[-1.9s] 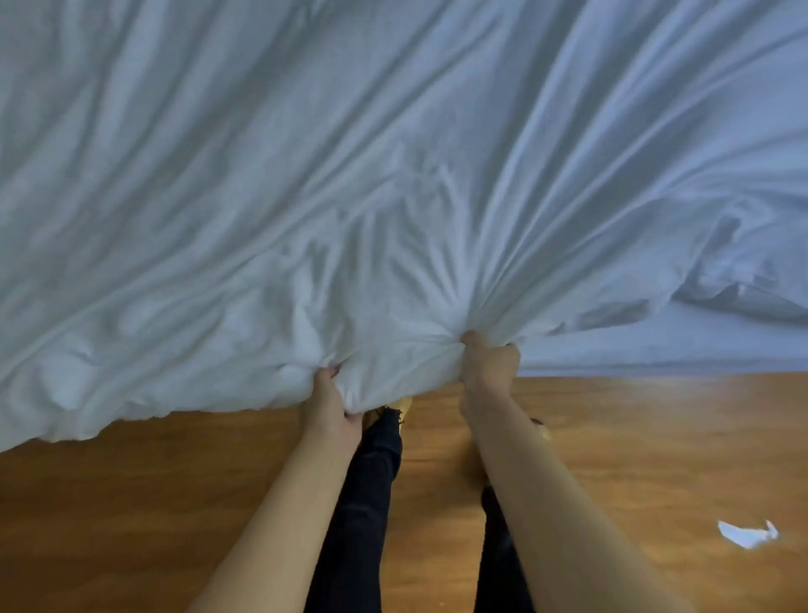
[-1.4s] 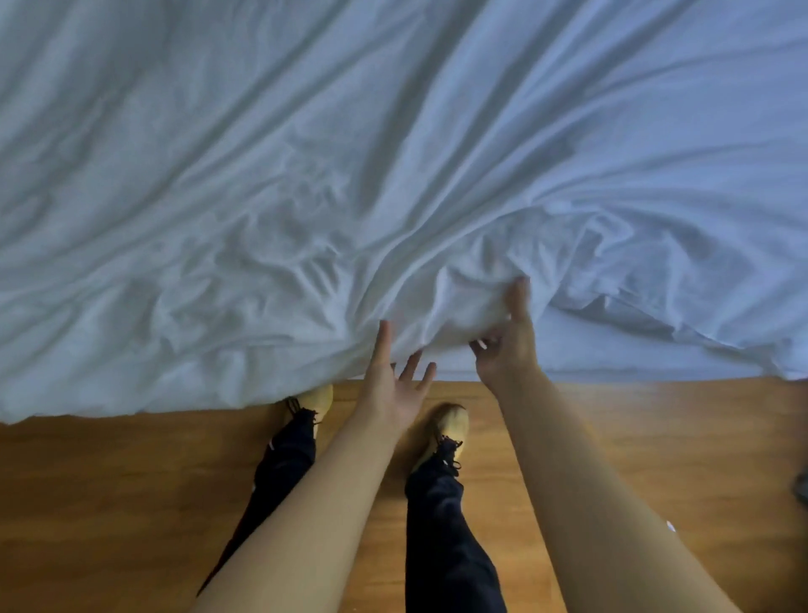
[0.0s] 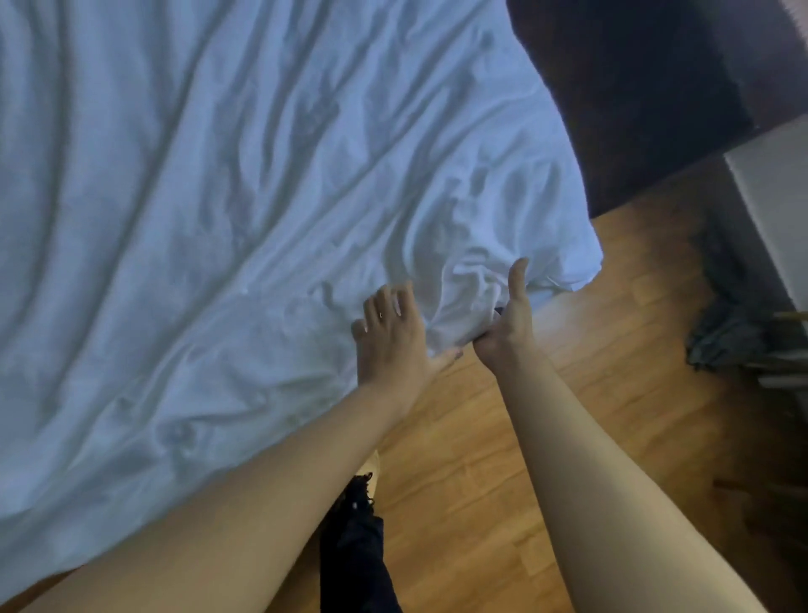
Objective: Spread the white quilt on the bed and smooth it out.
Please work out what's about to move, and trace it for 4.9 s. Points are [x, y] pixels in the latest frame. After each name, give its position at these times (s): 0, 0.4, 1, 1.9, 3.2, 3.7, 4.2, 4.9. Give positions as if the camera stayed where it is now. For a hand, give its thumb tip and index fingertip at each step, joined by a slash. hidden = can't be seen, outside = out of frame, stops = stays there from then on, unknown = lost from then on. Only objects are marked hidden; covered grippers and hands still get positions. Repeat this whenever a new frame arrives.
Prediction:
white quilt: [252, 227] [362, 184] [369, 201] [193, 247] outside outside outside outside
left hand: [456, 348]/[405, 289] [434, 354]/[445, 324] [411, 420]/[389, 355] [245, 418]/[196, 381] outside outside outside outside
right hand: [509, 251]/[478, 276] [564, 258]/[574, 266] [600, 287]/[605, 303] [302, 326]/[329, 278] outside outside outside outside

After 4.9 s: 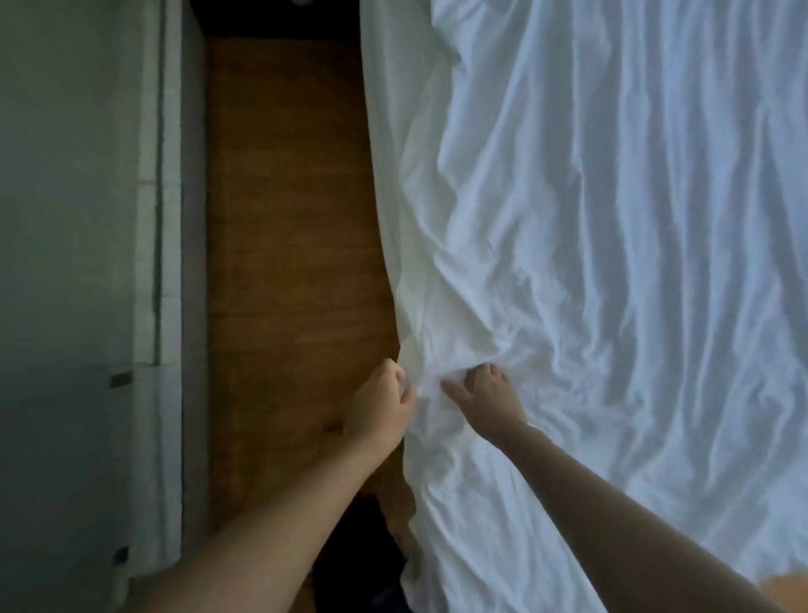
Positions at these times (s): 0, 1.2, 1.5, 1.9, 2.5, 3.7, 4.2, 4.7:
white quilt: [606, 278] outside outside [566, 18] outside outside outside outside
left hand: [411, 382]/[404, 385] [457, 4]/[433, 35] outside/[430, 16] outside/[450, 3] outside outside outside outside
right hand: [444, 379]/[469, 379] [393, 116]/[408, 122] [360, 60]/[371, 94] [471, 28]/[448, 37] outside/[393, 10] outside unknown

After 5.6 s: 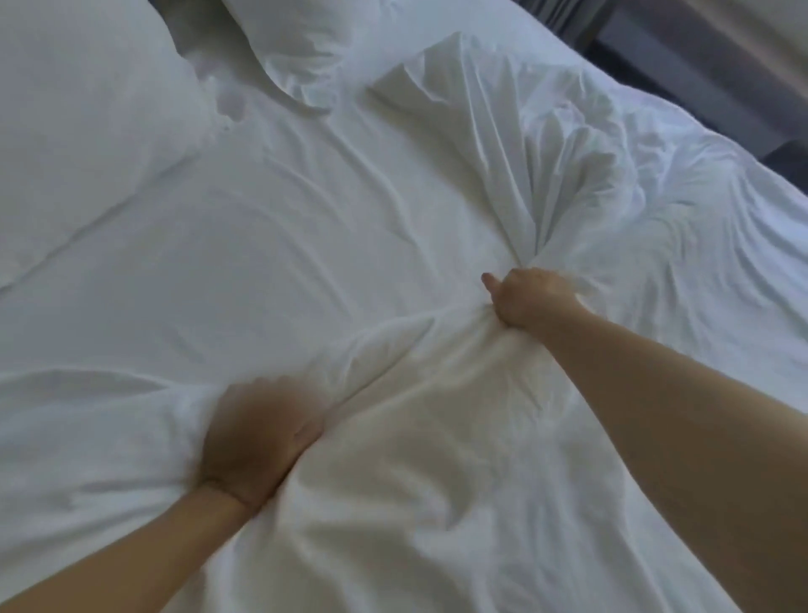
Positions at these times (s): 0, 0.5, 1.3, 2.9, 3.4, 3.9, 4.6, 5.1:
white quilt: [505, 430] [510, 416] [385, 300] [407, 259] [424, 489] outside outside outside
left hand: [317, 405]/[290, 414] [390, 387]/[390, 383] [91, 52]/[59, 31] [223, 280]/[199, 262] [220, 310]/[189, 270] outside outside outside
right hand: [491, 278]/[512, 286] [488, 313]/[494, 274] [441, 23]/[433, 15] unknown

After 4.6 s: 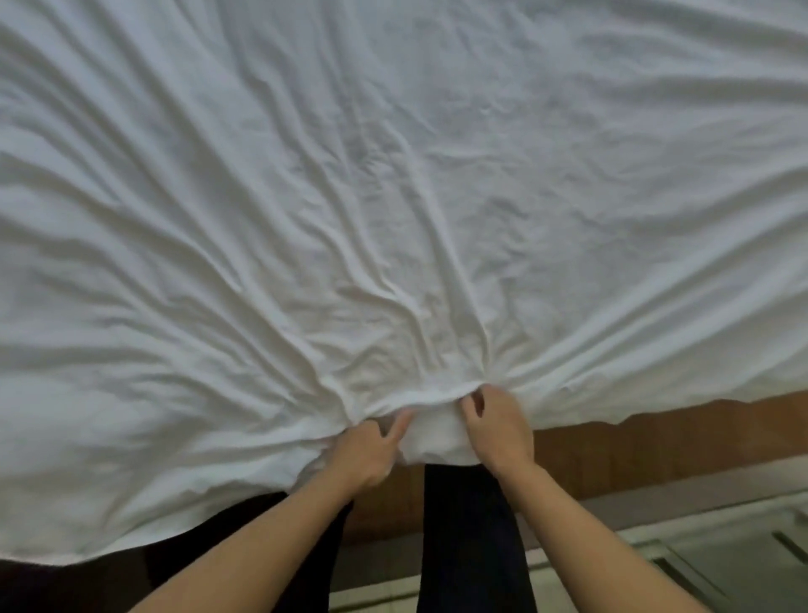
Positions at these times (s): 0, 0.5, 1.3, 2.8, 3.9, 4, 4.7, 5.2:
white quilt: [391, 227] [508, 227] [643, 212] outside outside outside outside outside
left hand: [407, 414]/[386, 446] [508, 436]/[478, 420] [649, 450]/[647, 426] outside outside outside outside outside
right hand: [469, 399]/[470, 416] [570, 371]/[571, 395] [771, 381]/[742, 384] outside outside outside outside outside

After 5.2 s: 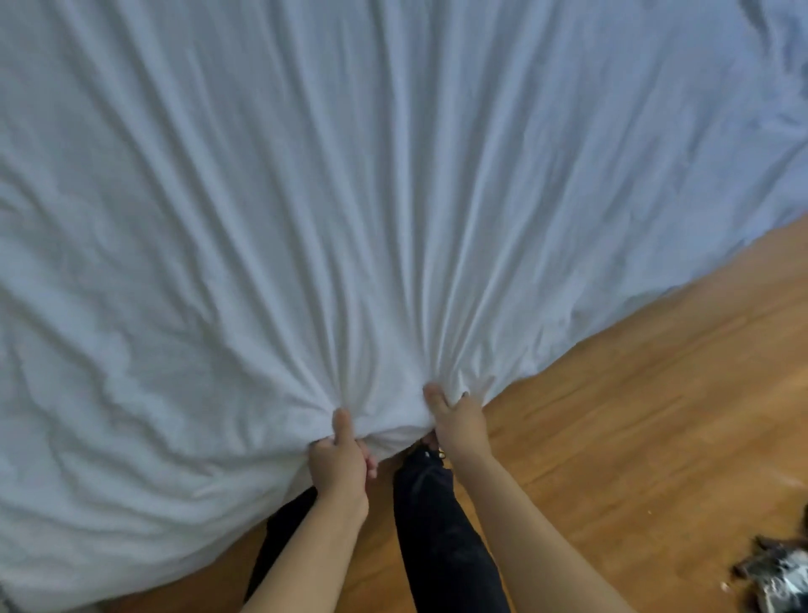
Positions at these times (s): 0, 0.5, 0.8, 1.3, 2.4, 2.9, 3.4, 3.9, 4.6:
white quilt: [341, 227] [377, 179] [478, 173] [632, 100] [757, 38] outside outside outside outside
left hand: [341, 408]/[364, 442] [485, 313]/[524, 361] [505, 348]/[520, 354] [652, 236]/[671, 266] [775, 188]/[773, 208] outside outside outside outside
right hand: [429, 382]/[438, 398] [556, 267]/[556, 316] [580, 307]/[576, 333] [746, 185]/[732, 227] outside outside outside outside outside

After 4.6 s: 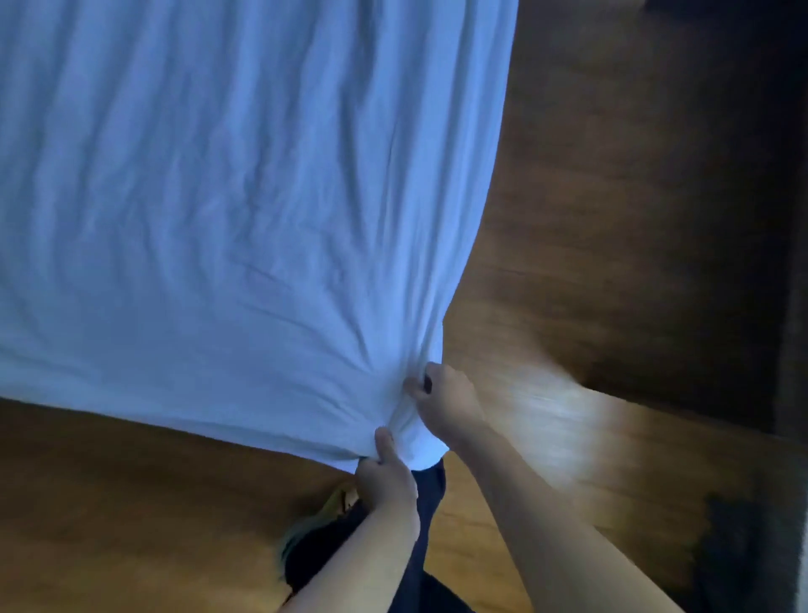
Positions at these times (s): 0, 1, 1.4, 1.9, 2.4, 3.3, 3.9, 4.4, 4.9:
white quilt: [246, 215] [284, 55] outside outside outside outside outside outside outside
left hand: [380, 427]/[393, 447] [456, 240]/[451, 242] [481, 46]/[440, 87] [498, 53]/[485, 26] outside outside outside outside outside
right hand: [417, 381]/[432, 398] [484, 133]/[496, 161] outside/[483, 53] outside outside outside outside outside outside

